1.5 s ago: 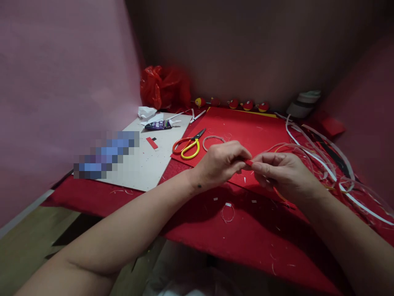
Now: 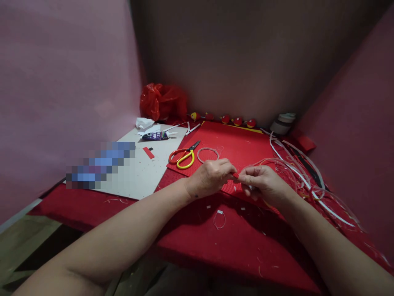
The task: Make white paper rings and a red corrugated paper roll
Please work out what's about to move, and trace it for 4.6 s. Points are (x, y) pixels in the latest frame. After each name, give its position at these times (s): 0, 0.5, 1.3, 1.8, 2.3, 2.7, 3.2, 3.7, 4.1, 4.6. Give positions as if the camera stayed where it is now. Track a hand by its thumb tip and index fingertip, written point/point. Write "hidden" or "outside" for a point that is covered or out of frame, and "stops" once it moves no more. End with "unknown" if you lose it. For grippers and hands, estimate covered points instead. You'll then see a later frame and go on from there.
left hand: (233, 174)/(233, 176) (233, 174)/(235, 175) (234, 174)/(233, 175) (239, 176)/(241, 175) (234, 177)/(234, 178) (231, 174)/(231, 177) (232, 175)/(237, 176) (227, 176)/(228, 178) (230, 176)/(231, 177) (231, 177)/(232, 179)
right hand: (237, 177)/(244, 187) (239, 176)/(247, 187) (238, 174)/(239, 184) (242, 175)/(241, 182) (238, 179)/(239, 188) (239, 178)/(248, 190) (237, 180)/(240, 187) (231, 181)/(238, 190) (231, 181)/(234, 185) (234, 184)/(236, 187)

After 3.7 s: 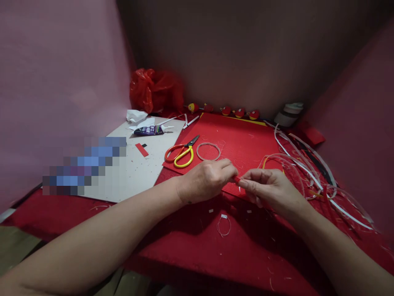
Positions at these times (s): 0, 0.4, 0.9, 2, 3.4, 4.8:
red corrugated paper roll with white strip tail: (237, 179) (238, 178) (240, 181) (244, 179) (241, 176) (230, 158)
left hand: (232, 177)/(232, 178) (235, 177)/(236, 178) (236, 178)/(237, 180) (243, 179)/(246, 180) (238, 176)/(241, 176) (229, 161)/(234, 161)
right hand: (237, 183)/(244, 192) (236, 183)/(239, 188) (240, 187)/(242, 190) (247, 185)/(249, 187) (242, 182)/(245, 185) (254, 174)/(257, 180)

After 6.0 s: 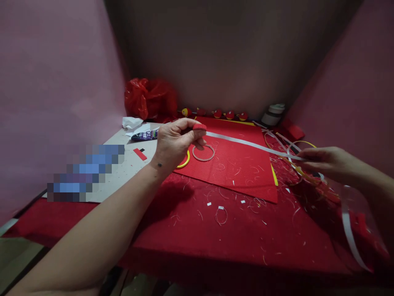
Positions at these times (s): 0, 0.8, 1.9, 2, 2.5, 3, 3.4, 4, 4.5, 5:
red corrugated paper roll with white strip tail: (199, 128) (207, 142) (223, 162) (224, 163) (227, 161) (223, 164) (222, 165) (224, 164) stops
long yellow paper strip: (300, 170) (301, 159) (289, 164) stops
left hand: (203, 131)/(203, 130) (211, 142)/(211, 142) (221, 163)/(226, 165) (221, 163)/(225, 166) (226, 164)/(228, 165) (219, 163)/(222, 166) (222, 165)/(223, 167) (222, 166)/(223, 168) (219, 165)/(220, 169) (225, 167)/(228, 166)
right hand: (299, 164)/(296, 159) (323, 123)/(315, 114) (228, 166)/(232, 170) (229, 166)/(232, 170) (232, 161)/(233, 172) (227, 163)/(232, 176) (225, 167)/(232, 178) (229, 167)/(231, 176) stops

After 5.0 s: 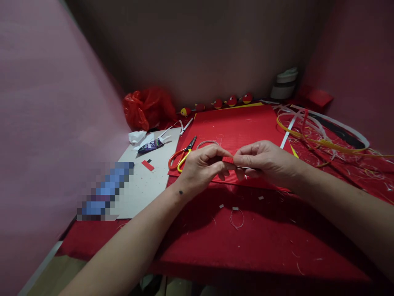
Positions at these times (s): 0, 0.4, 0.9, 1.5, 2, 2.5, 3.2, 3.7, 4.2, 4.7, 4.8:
red corrugated paper roll with white strip tail: (228, 160) (225, 157) (224, 158) (226, 162) (227, 158) (225, 159) (229, 160) (226, 160) (231, 157) (236, 161) (236, 163)
left hand: (229, 163)/(232, 161) (228, 159)/(226, 161) (227, 159)/(227, 160) (228, 163)/(226, 165) (232, 163)/(231, 161) (222, 161)/(227, 163) (227, 162)/(230, 161) (223, 162)/(226, 164) (229, 161)/(229, 151) (228, 161)/(230, 159) (228, 162)/(230, 161)
right hand: (233, 160)/(236, 172) (233, 158)/(230, 160) (233, 164)/(238, 171) (233, 159)/(243, 174) (232, 157)/(244, 172) (232, 159)/(236, 170) (233, 161)/(239, 173) (231, 160)/(240, 170) (234, 161)/(241, 169) (237, 164)/(240, 170) (238, 166)/(239, 171)

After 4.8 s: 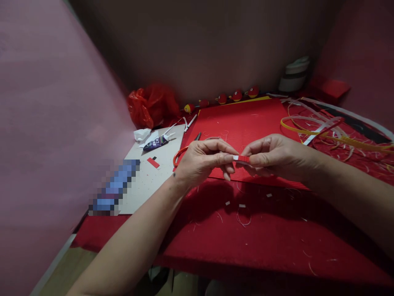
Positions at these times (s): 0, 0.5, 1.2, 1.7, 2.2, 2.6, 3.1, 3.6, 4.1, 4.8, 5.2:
red corrugated paper roll with white strip tail: (243, 159) (240, 168) (238, 170) (240, 159) (241, 160) (242, 162) (237, 160) (234, 159) (235, 159) (234, 160) (235, 156)
left hand: (235, 159)/(237, 157) (234, 168)/(234, 163) (235, 170)/(235, 169) (235, 156)/(241, 158) (238, 161)/(240, 161) (242, 165)/(242, 164) (231, 159)/(232, 162) (229, 161)/(230, 164) (235, 163)/(240, 159) (232, 162)/(232, 164) (235, 160)/(239, 157)
right hand: (246, 162)/(246, 167) (244, 170)/(243, 174) (242, 170)/(243, 175) (243, 160)/(244, 165) (244, 161)/(243, 166) (245, 164)/(245, 168) (239, 162)/(251, 172) (236, 160)/(247, 172) (241, 162)/(247, 170) (238, 162)/(250, 171) (239, 159)/(245, 167)

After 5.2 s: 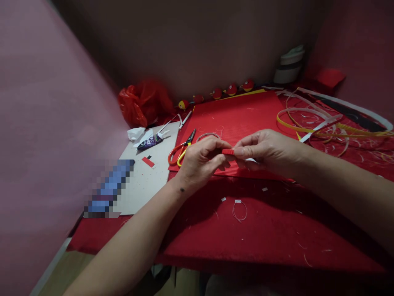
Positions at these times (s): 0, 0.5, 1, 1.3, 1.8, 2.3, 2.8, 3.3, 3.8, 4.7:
red corrugated paper roll with white strip tail: (228, 151) (229, 152) (229, 152) (229, 154) (228, 153) (228, 155) (228, 157) (231, 160) (229, 161) (231, 155)
left hand: (228, 156)/(232, 152) (230, 155)/(232, 153) (226, 153)/(228, 155) (227, 155)/(227, 154) (228, 154)/(231, 156) (229, 155)/(231, 156) (229, 157)/(228, 156) (228, 158)/(228, 160) (228, 160)/(223, 164) (236, 160)/(236, 158)
right hand: (232, 154)/(238, 163) (235, 159)/(232, 162) (237, 161)/(243, 166) (238, 157)/(241, 162) (231, 160)/(241, 165) (232, 159)/(240, 166) (231, 162)/(240, 168) (236, 164)/(241, 171) (229, 162)/(242, 173) (234, 159)/(245, 169)

